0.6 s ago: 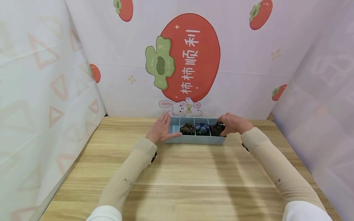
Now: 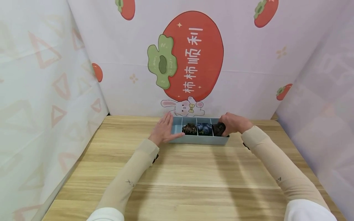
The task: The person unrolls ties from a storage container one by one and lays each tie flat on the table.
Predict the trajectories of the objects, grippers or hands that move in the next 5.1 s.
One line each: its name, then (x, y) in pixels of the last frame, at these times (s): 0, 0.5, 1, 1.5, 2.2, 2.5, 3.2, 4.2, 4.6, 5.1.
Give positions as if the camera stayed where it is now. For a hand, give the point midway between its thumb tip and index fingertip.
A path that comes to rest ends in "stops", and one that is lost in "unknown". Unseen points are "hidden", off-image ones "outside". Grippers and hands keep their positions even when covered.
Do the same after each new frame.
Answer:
dark brown tie with blue floral pattern: (219, 129) (219, 129) (220, 128) (220, 128) (220, 127) (221, 126) (223, 123) (215, 142) (210, 150) (209, 158)
right hand: (222, 132) (221, 131) (221, 131) (221, 131) (222, 129) (222, 127) (226, 123) (220, 144) (217, 151) (214, 158)

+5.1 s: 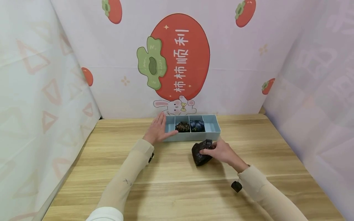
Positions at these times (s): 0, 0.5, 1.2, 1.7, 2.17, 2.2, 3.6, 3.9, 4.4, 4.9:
dark brown tie with blue floral pattern: (201, 153) (204, 155) (206, 154) (206, 154) (212, 155) (212, 155) (203, 154) (200, 156) (194, 156) (185, 156)
left hand: (171, 123) (171, 123) (172, 123) (195, 143) (213, 151) (214, 151) (203, 150) (199, 148) (185, 149) (167, 157)
right hand: (207, 152) (210, 157) (218, 155) (219, 154) (217, 154) (217, 154) (205, 151) (201, 150) stops

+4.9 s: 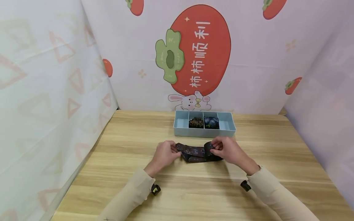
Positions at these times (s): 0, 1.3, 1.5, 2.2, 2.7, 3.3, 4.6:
dark brown tie with blue floral pattern: (197, 153) (202, 154) (202, 154) (205, 153) (208, 153) (207, 154) (205, 156)
left hand: (179, 152) (190, 153) (190, 153) (190, 153) (190, 153) (190, 154) (183, 154)
right hand: (211, 149) (209, 148) (210, 148) (221, 148) (230, 147) (218, 146) (220, 149)

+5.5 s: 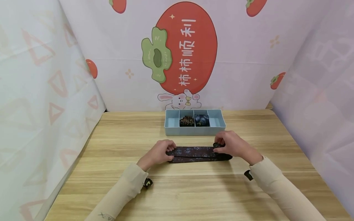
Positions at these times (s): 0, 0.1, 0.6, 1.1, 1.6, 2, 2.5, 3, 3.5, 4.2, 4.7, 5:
dark brown tie with blue floral pattern: (198, 153) (198, 154) (199, 154) (201, 154) (199, 153) (194, 154) (193, 154) (197, 153) (196, 153) (191, 152) stops
left hand: (175, 154) (174, 154) (172, 154) (170, 154) (167, 154) (164, 154) (163, 155) (162, 155) (159, 154) (154, 155) stops
right hand: (216, 148) (217, 148) (225, 149) (235, 149) (226, 147) (221, 148) (224, 150) (233, 148) (240, 147) (227, 145) (228, 145) (230, 147)

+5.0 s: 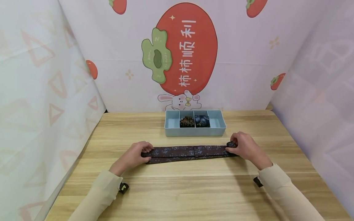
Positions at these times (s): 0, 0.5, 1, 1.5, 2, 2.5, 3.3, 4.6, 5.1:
dark brown tie with blue floral pattern: (190, 153) (191, 153) (189, 152) (184, 151) stops
left hand: (152, 155) (149, 155) (142, 154) (138, 154) (138, 155) (138, 154) (133, 154) (130, 154) (130, 154)
right hand: (230, 147) (237, 147) (242, 146) (229, 143) (229, 145) (235, 145) (247, 143) (239, 144) (244, 144)

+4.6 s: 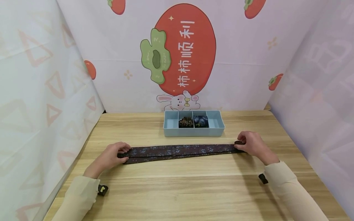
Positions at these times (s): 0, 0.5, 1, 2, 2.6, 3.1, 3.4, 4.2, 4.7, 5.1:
right hand: (238, 145) (243, 144) (254, 143) (242, 142) (253, 139) (257, 144) (256, 145) (253, 138) (230, 122) (211, 118)

